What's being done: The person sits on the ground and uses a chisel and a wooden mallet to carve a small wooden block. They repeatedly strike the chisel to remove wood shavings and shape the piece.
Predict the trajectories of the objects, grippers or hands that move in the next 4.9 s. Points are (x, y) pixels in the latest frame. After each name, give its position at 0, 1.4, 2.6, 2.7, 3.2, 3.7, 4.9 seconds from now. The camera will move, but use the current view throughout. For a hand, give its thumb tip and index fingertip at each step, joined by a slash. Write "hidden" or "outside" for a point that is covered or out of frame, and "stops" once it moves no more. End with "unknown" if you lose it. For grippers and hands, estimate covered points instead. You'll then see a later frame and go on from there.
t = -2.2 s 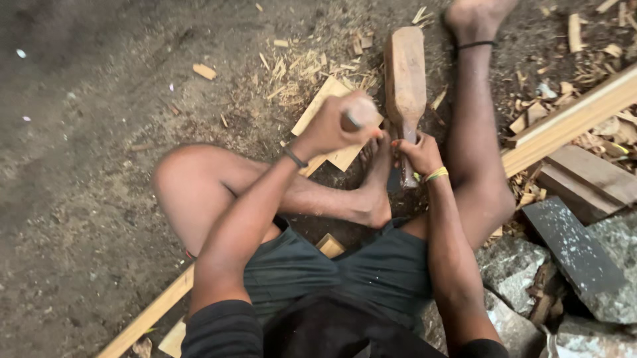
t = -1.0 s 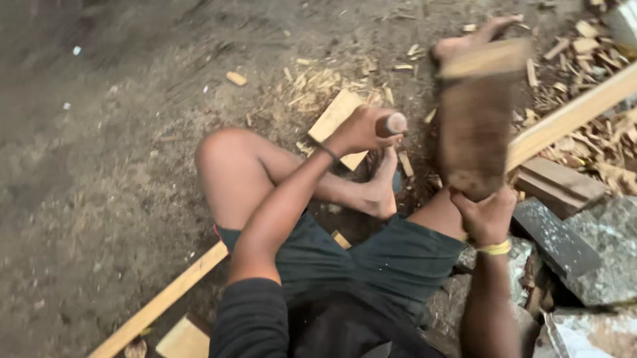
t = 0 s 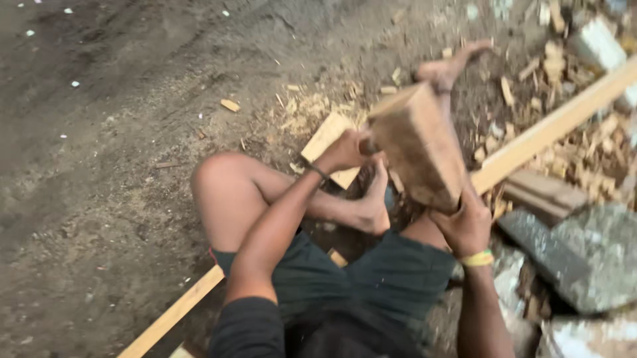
wooden-handled chisel: (367, 146) (365, 148) (352, 154) (334, 139) (338, 150) (339, 149) (354, 143)
wooden mallet: (423, 154) (625, 235) (483, 171) (445, 188) (455, 185) (447, 177) (431, 169)
left hand: (379, 158)/(367, 149) (378, 159)/(371, 149) (370, 157)/(361, 154) (354, 137)/(347, 138) (359, 160)/(348, 153) (361, 160)/(350, 152) (375, 151)/(361, 145)
right hand: (429, 212)/(452, 178) (515, 203)/(529, 196) (435, 214)/(460, 203) (417, 224)/(439, 215) (424, 226)/(425, 233) (418, 218)/(417, 220) (409, 213)/(408, 214)

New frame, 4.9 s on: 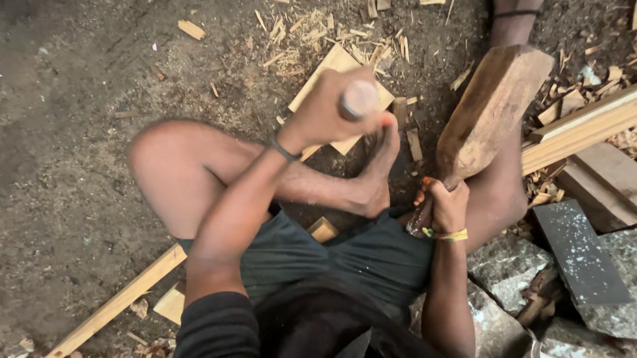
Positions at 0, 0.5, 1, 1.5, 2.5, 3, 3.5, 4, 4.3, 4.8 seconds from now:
wooden-handled chisel: (354, 103) (367, 117) (373, 118) (386, 124) (374, 120) (370, 109) (363, 120) (362, 115) (358, 124) (370, 116)
wooden mallet: (483, 127) (485, 127) (494, 126) outside outside outside outside outside (559, 185) (455, 141)
left hand: (383, 122)/(365, 106) (394, 141)/(382, 120) (397, 137)/(381, 117) (403, 149)/(392, 120) (389, 142)/(382, 115) (387, 134)/(387, 104) (380, 146)/(372, 119) (378, 137)/(376, 109) (375, 146)/(367, 122) (383, 143)/(393, 103)
right hand: (429, 181)/(427, 182) (429, 178)/(430, 175) (435, 180)/(435, 175) outside (619, 260)/outside (500, 265)/(512, 266) (497, 197)/(534, 200) (462, 250)/(466, 246) (626, 278)/outside (437, 226)/(479, 218)

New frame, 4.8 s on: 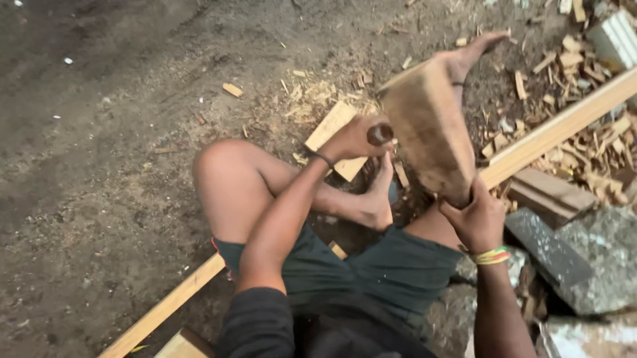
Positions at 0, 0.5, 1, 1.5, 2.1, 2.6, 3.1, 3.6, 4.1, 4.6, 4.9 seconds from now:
wooden-handled chisel: (377, 135) (370, 137) (370, 140) (364, 138) (366, 144) (388, 115) (332, 112) (331, 113) (347, 117) (388, 139) (380, 135)
wooden mallet: (433, 137) (438, 138) (443, 139) (568, 180) (418, 155) (392, 161) (397, 156) (396, 151) (398, 151) (534, 119) (436, 146)
left hand: (389, 149)/(390, 126) (385, 148)/(378, 135) (384, 153)/(384, 131) (380, 149)/(371, 137) (382, 150)/(375, 141) (405, 124)/(397, 116) (356, 116)/(347, 113) (353, 119)/(342, 118) (368, 125)/(360, 123) (400, 147)/(395, 134) (393, 150)/(388, 135)
right hand: (438, 197)/(462, 183) (509, 150)/(532, 138) (439, 207)/(463, 188) (601, 163)/(591, 161) (407, 203)/(416, 194) (373, 194)/(370, 195) (379, 188)/(378, 188) (377, 188)/(377, 190) (378, 186)/(378, 189) (476, 161)/(496, 168) (458, 200)/(479, 183)

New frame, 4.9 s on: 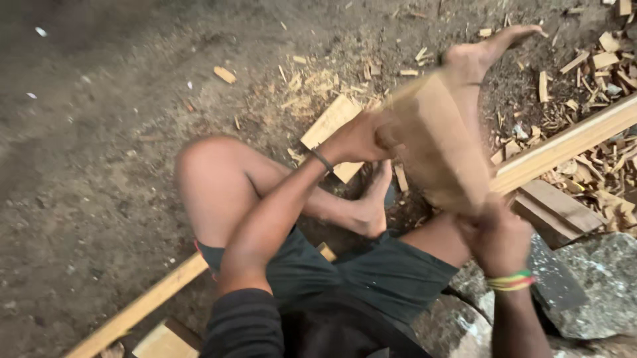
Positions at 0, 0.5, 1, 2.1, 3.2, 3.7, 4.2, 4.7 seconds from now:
wooden-handled chisel: (383, 137) (375, 143) (372, 139) (371, 131) hidden (375, 125) (356, 150) (381, 137)
wooden mallet: (443, 154) (560, 131) (561, 83) (456, 131) (416, 145) (420, 138) (426, 145) (414, 144)
left hand: (395, 155)/(392, 137) (391, 154)/(380, 141) (389, 154)/(383, 143) (388, 144)/(384, 129) (379, 131)/(371, 125) (384, 138)/(389, 124) (389, 148)/(378, 138) (402, 138)/(391, 130)
right hand: (458, 214)/(484, 200) (467, 202)/(490, 203) (510, 182)/(557, 158) (463, 197)/(498, 172) (446, 200)/(474, 163) (545, 67)/(545, 78) (573, 27)/(550, 41) (553, 20)/(528, 37)

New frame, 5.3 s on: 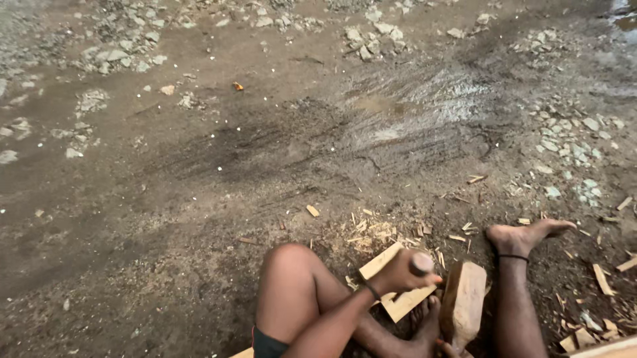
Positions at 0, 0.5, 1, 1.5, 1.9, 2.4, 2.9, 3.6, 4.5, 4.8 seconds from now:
wooden-handled chisel: (417, 266) (430, 277) (373, 226) (392, 242) (417, 270) (424, 267) (431, 259) (409, 254) (433, 269) (432, 269)
wooden mallet: (463, 309) (471, 316) (448, 292) (450, 309) (452, 311) (456, 319) (459, 322) (463, 323) (458, 319) (458, 320)
left hand: (438, 280)/(432, 273) (450, 290)/(440, 282) (389, 222)/(387, 221) (410, 250)/(397, 226) (429, 294)/(434, 265) (443, 286)/(442, 263) (443, 278)/(438, 266) (431, 272)/(421, 267) (448, 285)/(443, 269) (445, 285)/(445, 271)
right hand: (572, 228)/(554, 236) (587, 227)/(574, 237) (449, 333)/(452, 343) (431, 336)/(434, 346) (433, 341)/(435, 349) (435, 345)/(436, 356) stops

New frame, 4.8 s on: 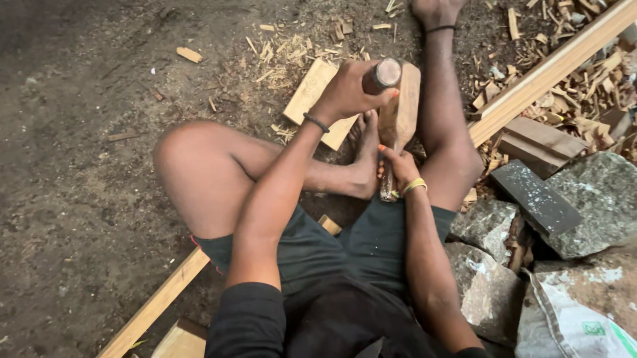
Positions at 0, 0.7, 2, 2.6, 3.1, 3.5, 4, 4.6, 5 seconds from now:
wooden-handled chisel: (376, 80) (384, 68) (378, 90) (384, 93) (382, 87) (381, 92) stops
wooden mallet: (398, 119) (397, 120) (566, 89) (453, 97) (594, 174) (487, 75) (579, 164) (598, 183) (536, 83)
left hand: (394, 94)/(390, 77) (397, 89)/(391, 69) (390, 113)/(390, 85) (394, 116)/(393, 86) (395, 108)/(396, 78) (396, 114)/(395, 84) (394, 111)/(391, 73) stops
right hand: (382, 148)/(384, 156) (381, 150)/(384, 157) (480, 164)/(509, 156) (443, 172)/(474, 160) (548, 153)/(562, 156) (451, 154)/(477, 144) (536, 145)/(528, 154) (620, 175)/(615, 176) (454, 161)/(478, 156)

